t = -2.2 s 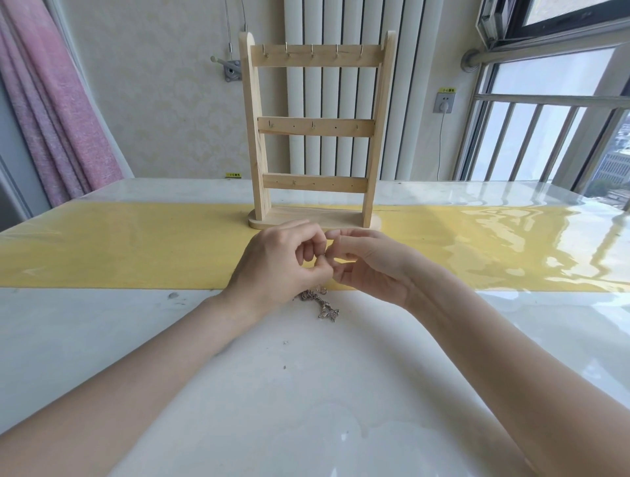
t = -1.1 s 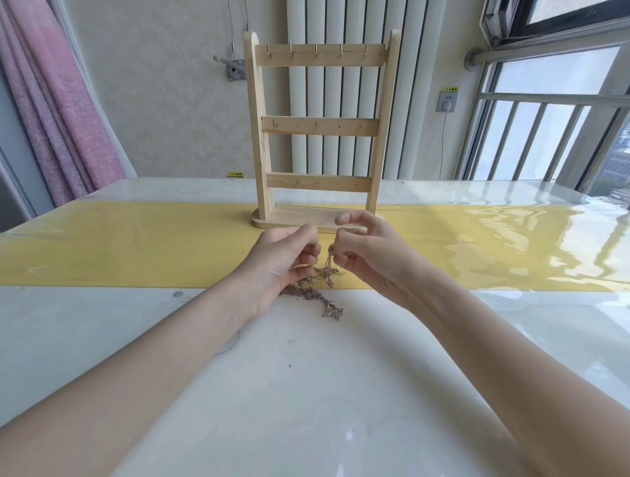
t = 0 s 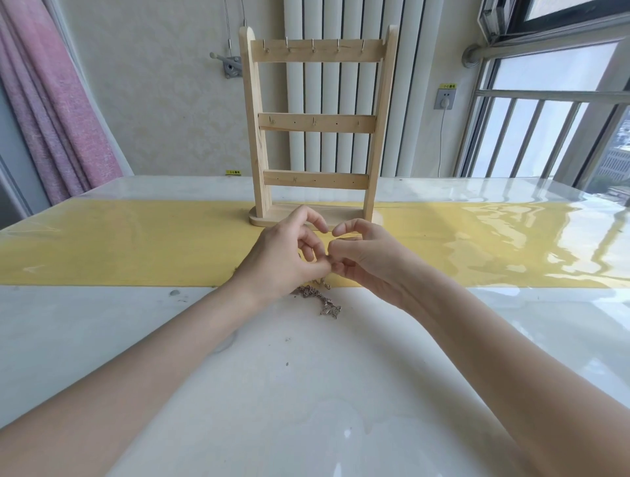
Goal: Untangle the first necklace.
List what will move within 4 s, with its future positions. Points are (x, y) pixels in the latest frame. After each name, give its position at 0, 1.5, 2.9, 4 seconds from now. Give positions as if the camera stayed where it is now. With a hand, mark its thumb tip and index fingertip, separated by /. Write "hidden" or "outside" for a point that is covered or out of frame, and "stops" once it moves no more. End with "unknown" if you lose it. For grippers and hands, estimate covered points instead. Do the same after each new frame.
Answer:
left hand: (328, 260)/(328, 233) (326, 252)/(321, 255) (322, 235)/(313, 230) (328, 237)/(321, 240)
right hand: (326, 256)/(333, 233) (324, 258)/(326, 225) (312, 250)/(319, 247) (325, 241)/(323, 248)

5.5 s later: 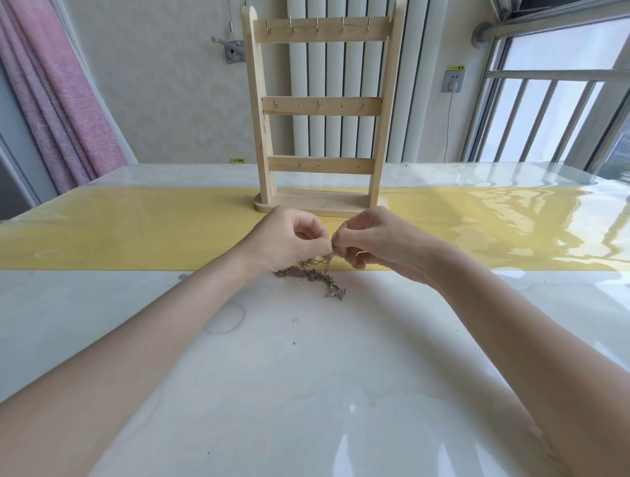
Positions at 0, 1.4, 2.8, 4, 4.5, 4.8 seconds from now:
thin chain necklace with pendant: (327, 259) (331, 253) (325, 256) (325, 256) (318, 245) (319, 249)
left hand: (324, 247)/(327, 248) (331, 234)/(332, 229) (326, 242)/(327, 244) (336, 241)/(318, 220) (322, 224)/(307, 210) (327, 228)/(309, 210)
right hand: (332, 245)/(338, 254) (327, 229)/(328, 243) (328, 246)/(333, 250) (326, 243)/(328, 248) (325, 227)/(332, 225) (321, 233)/(328, 217)

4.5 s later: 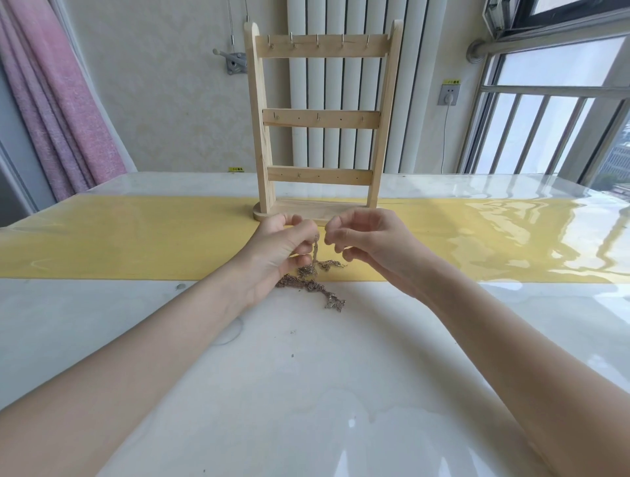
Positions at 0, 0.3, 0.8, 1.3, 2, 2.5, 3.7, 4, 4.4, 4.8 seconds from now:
thin chain necklace with pendant: (317, 256) (318, 260) (329, 258) (325, 263) (330, 262) (335, 268) (343, 265) (332, 261) (321, 233) (342, 237)
left hand: (321, 236)/(306, 221) (326, 240)/(308, 221) (328, 236)/(319, 220) (329, 249)/(319, 229) (326, 237)/(323, 225) (343, 250)/(333, 228) (354, 259)/(352, 258) (343, 240)/(335, 242) (320, 210)/(321, 213) (325, 224)/(328, 226)
right hand: (324, 238)/(331, 237) (320, 244)/(327, 228) (330, 241)/(336, 221) (327, 252)/(330, 229) (338, 250)/(339, 234) (339, 249)/(338, 232) (346, 242)/(342, 228) (344, 240)/(342, 233) (315, 260)/(313, 254) (345, 208)/(350, 213)

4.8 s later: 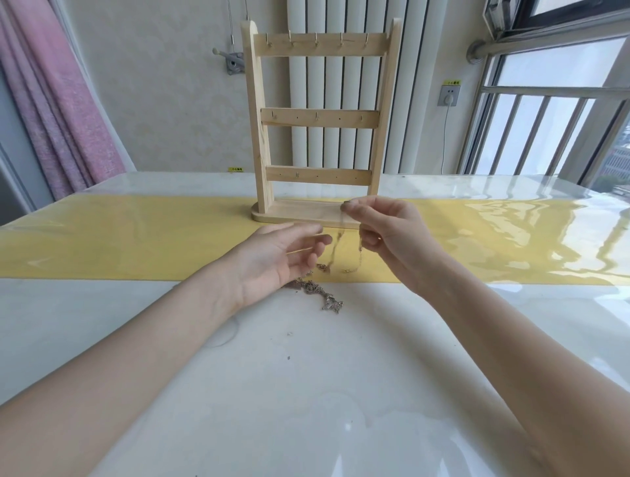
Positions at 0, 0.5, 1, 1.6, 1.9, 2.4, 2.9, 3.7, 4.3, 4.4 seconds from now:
thin chain necklace with pendant: (340, 238) (346, 233) (345, 235) (326, 261) (325, 268) (324, 266) (326, 265) (330, 261) (327, 266) (326, 266)
left hand: (322, 224)/(325, 226) (336, 246)/(342, 245) (330, 234)/(339, 237) (324, 238)/(331, 236) (324, 239)/(333, 249) (326, 242)/(325, 244) (316, 234)/(315, 239) (337, 238)/(323, 220) (330, 250)/(330, 239) (326, 250)/(330, 245)
right hand: (343, 208)/(347, 213) (342, 201)/(349, 207) (352, 208)/(359, 215) (329, 230)/(331, 237) (329, 244)/(329, 244) (330, 248)/(331, 248) (333, 238)/(342, 248) (332, 242)/(336, 244) (331, 250)/(339, 260) (329, 253)/(337, 261)

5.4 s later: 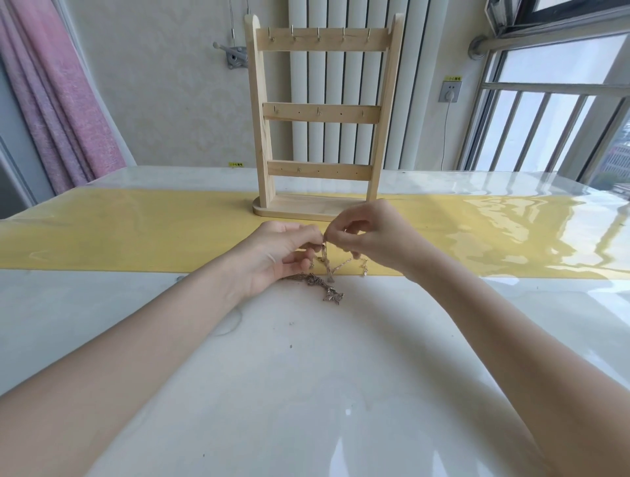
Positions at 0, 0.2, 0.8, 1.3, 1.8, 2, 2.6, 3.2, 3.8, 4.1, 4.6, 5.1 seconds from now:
left hand: (325, 241)/(324, 240) (326, 230)/(328, 233) (329, 245)/(330, 249) (334, 254)/(337, 260) (330, 231)/(332, 241) (334, 239)/(334, 245) (335, 248)/(331, 232) (328, 243)/(324, 229) (327, 230)/(331, 235) (327, 229)/(327, 232) (331, 239)/(325, 242) (327, 238)/(325, 237)
right hand: (331, 238)/(329, 243) (326, 233)/(328, 240) (332, 255)/(334, 256) (337, 232)/(350, 240) (328, 241)/(336, 247) (330, 245)/(337, 255) (336, 235)/(343, 243) (330, 253)/(335, 257) (335, 230)/(335, 236) (332, 230)/(329, 235) (328, 241)/(332, 245) (330, 239)/(334, 246)

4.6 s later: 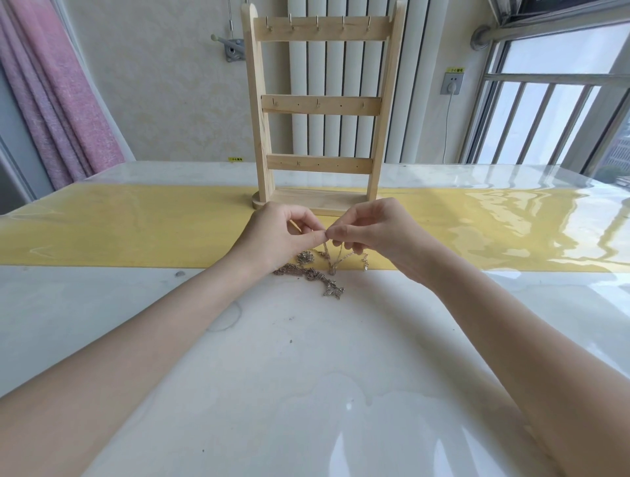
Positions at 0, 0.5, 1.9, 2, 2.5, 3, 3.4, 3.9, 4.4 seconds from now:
left hand: (331, 234)/(325, 237) (327, 233)/(325, 232) (323, 219)/(314, 205) (320, 217)/(310, 205) (324, 217)/(327, 216) (331, 235)/(330, 234) (324, 256)/(326, 249) (326, 245)/(319, 242) (330, 222)/(328, 213)
right hand: (328, 235)/(332, 240) (330, 234)/(334, 241) (337, 214)/(352, 228) (330, 217)/(340, 230) (330, 230)/(332, 239) (327, 235)/(334, 241) (320, 248)/(325, 249) (319, 235)/(328, 234) (328, 220)/(325, 226)

